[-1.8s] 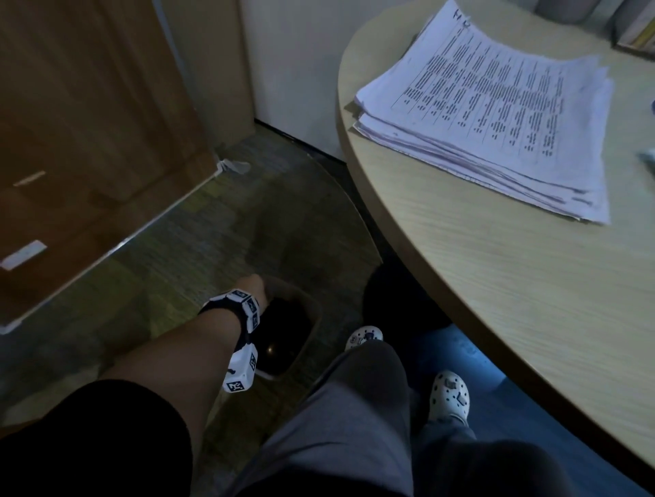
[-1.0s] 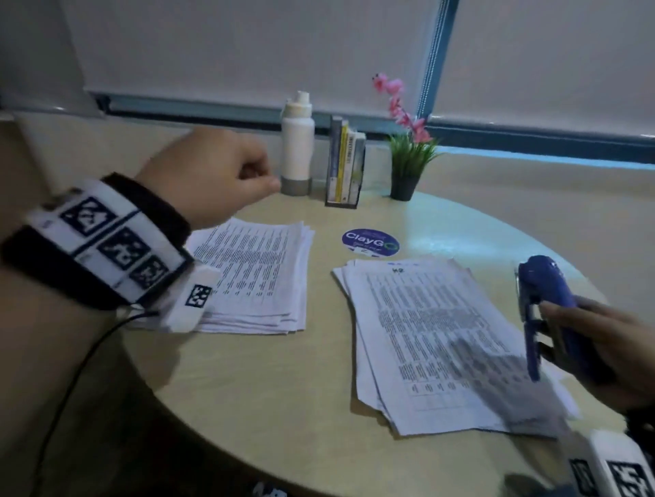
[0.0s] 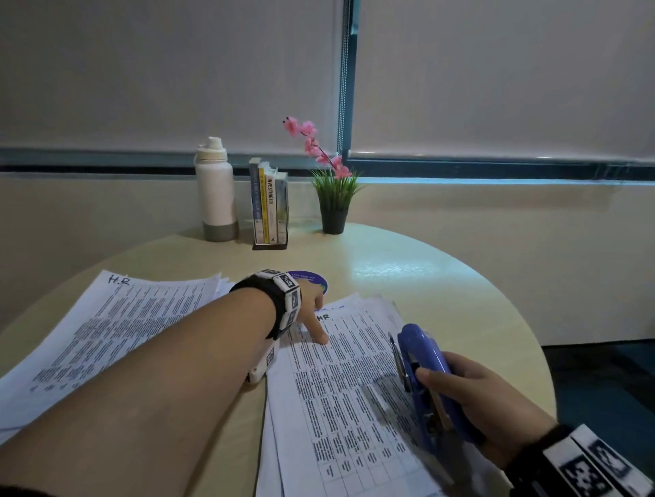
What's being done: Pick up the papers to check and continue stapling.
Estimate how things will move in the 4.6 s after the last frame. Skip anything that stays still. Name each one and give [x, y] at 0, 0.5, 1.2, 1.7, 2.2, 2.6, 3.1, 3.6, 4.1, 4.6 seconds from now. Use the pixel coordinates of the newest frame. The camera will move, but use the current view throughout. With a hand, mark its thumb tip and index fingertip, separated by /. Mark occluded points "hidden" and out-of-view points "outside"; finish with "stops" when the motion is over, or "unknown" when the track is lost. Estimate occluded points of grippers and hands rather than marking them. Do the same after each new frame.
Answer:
blue stapler: [432, 381] [430, 383] [413, 279] [407, 273] [418, 234] [422, 241] [418, 256] stops
paper set headed HR: [350, 400] [350, 397] [337, 306] [330, 278] [334, 261] [339, 275] [338, 284] [340, 283] [340, 284] [342, 278]
left hand: [328, 337]/[318, 306] [327, 327]/[314, 309] [269, 200]/[241, 158] [265, 221]/[252, 191] [276, 173]/[267, 90] [277, 161]/[269, 147] [289, 169]/[278, 130] [297, 203]/[284, 173] [281, 179]/[283, 172] [293, 206]/[295, 182]
right hand: [416, 379]/[409, 375] [407, 383]/[405, 375] [404, 285]/[393, 270] [404, 287]/[388, 250] [420, 254]/[392, 218] [425, 265]/[397, 225] [419, 276]/[394, 237] [413, 280]/[394, 238] [411, 282]/[392, 243] [414, 274]/[392, 237]

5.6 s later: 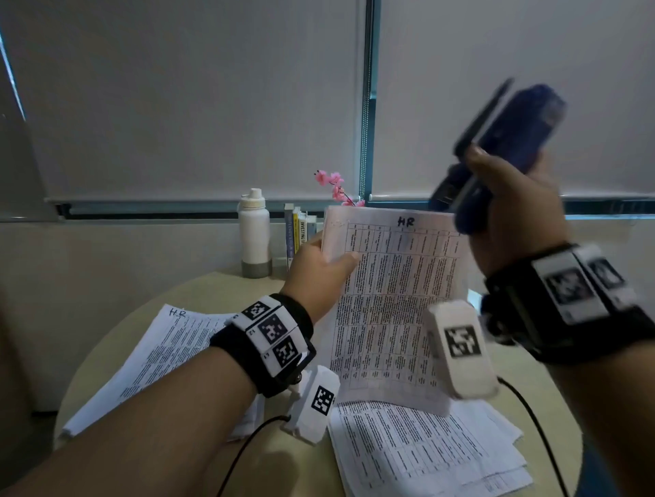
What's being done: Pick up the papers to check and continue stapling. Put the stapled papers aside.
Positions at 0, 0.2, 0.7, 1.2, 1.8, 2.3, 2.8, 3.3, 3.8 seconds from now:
blue stapler: [504, 149] [421, 154] [365, 170] [358, 176] [357, 297] [386, 288] [465, 371] [447, 355] [430, 387]
paper set headed HR: [394, 307] [386, 315] [393, 322] [413, 362] [411, 460] [409, 456] [384, 408] [370, 349] [198, 358]
left hand: [355, 249]/[358, 239] [368, 251]/[367, 244] [370, 252]/[367, 242] [379, 259]/[380, 261] [359, 364]/[354, 366] [360, 364]/[360, 356] [334, 341]/[343, 327] [308, 355]/[316, 341] [138, 371]/[132, 356]
right hand: [471, 151]/[489, 140] [399, 128]/[403, 135] [337, 141]/[347, 160] [330, 141]/[342, 169] [340, 277]/[348, 296] [375, 259]/[372, 281] [444, 331]/[433, 359] [435, 317]/[415, 340] [406, 354]/[414, 398]

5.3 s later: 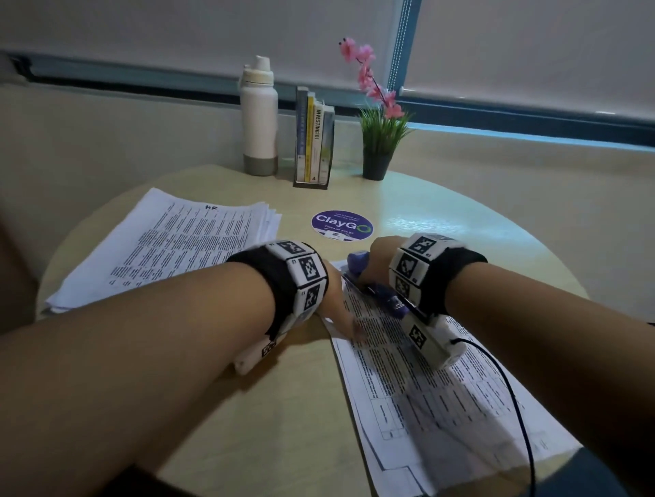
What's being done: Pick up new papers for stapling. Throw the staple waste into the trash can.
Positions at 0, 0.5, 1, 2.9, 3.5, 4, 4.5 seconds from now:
blue stapler: hidden hidden [365, 273] [403, 260] [453, 267] [448, 274] hidden

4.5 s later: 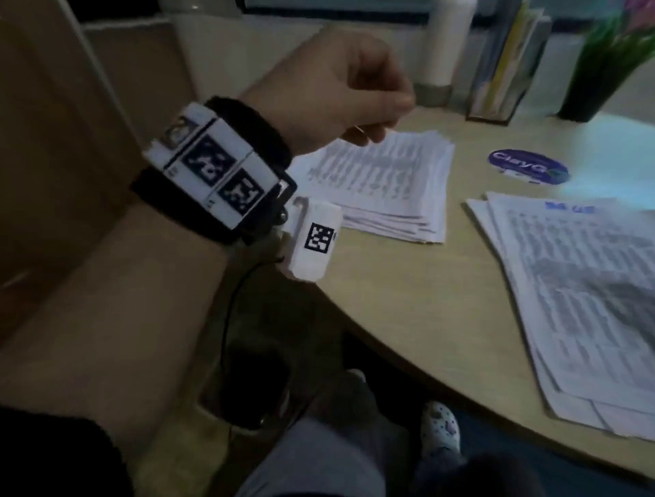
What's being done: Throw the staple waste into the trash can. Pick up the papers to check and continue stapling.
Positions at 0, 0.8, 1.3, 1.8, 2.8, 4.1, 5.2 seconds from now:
paper set headed Task List: [583, 297] [583, 297] [583, 297] [583, 297] [593, 302] outside outside

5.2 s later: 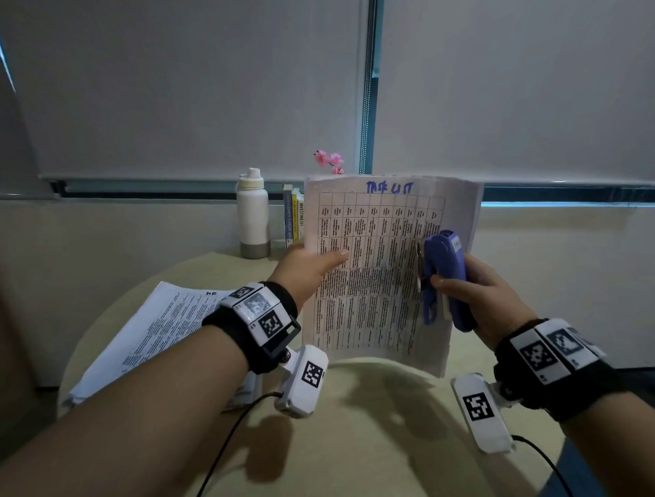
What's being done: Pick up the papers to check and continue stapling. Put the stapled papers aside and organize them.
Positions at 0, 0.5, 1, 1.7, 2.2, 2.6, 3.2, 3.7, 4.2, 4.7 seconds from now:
blue stapler: [446, 279] [440, 282] [435, 348] [359, 292] [352, 302] [343, 294] [357, 292] [457, 344] [447, 337] [475, 349]
paper set headed Task List: [384, 272] [379, 283] [394, 406] [368, 436] [368, 442] [365, 445] [367, 444] [376, 395] [375, 376] [302, 335]
left hand: [347, 253]/[347, 244] [349, 261]/[342, 252] [334, 337]/[320, 324] [333, 353]/[319, 335] [332, 351]/[318, 340] [338, 349]/[329, 341] [340, 354]/[329, 344] [336, 328]/[339, 316] [329, 356]/[332, 324] [263, 329]/[272, 296]
right hand: [429, 283]/[424, 266] [420, 286]/[417, 270] [415, 350]/[425, 354] [341, 287]/[352, 283] [339, 287]/[344, 287] [332, 268]/[335, 284] [345, 269]/[345, 286] [437, 310]/[433, 339] [440, 302]/[438, 342] [473, 353]/[488, 352]

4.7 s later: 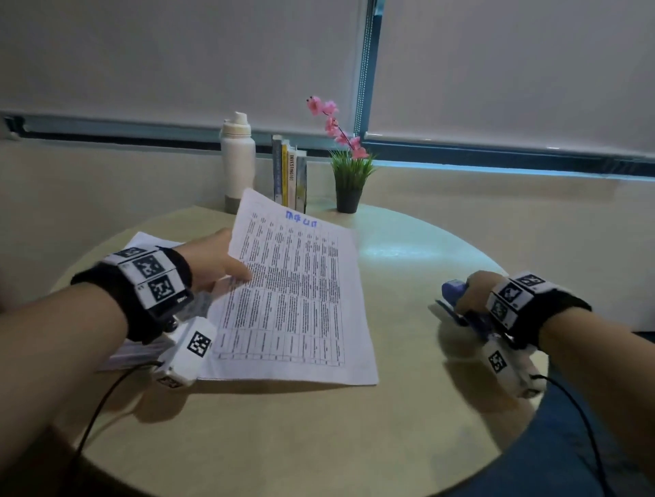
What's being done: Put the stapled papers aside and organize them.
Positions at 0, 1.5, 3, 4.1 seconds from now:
blue stapler: [467, 305] [455, 297] hidden hidden
paper set headed Task List: [292, 289] [263, 294] [343, 230] [324, 305]
thick stack of printed papers: [143, 348] [254, 348] [341, 229] [322, 318]
left hand: [250, 281]/[260, 249] [233, 301]/[217, 297] [276, 223]/[271, 208] [274, 301]/[270, 305]
right hand: [463, 311]/[477, 310] [298, 287]/[316, 297] [374, 225]/[383, 215] [392, 327]/[395, 326]

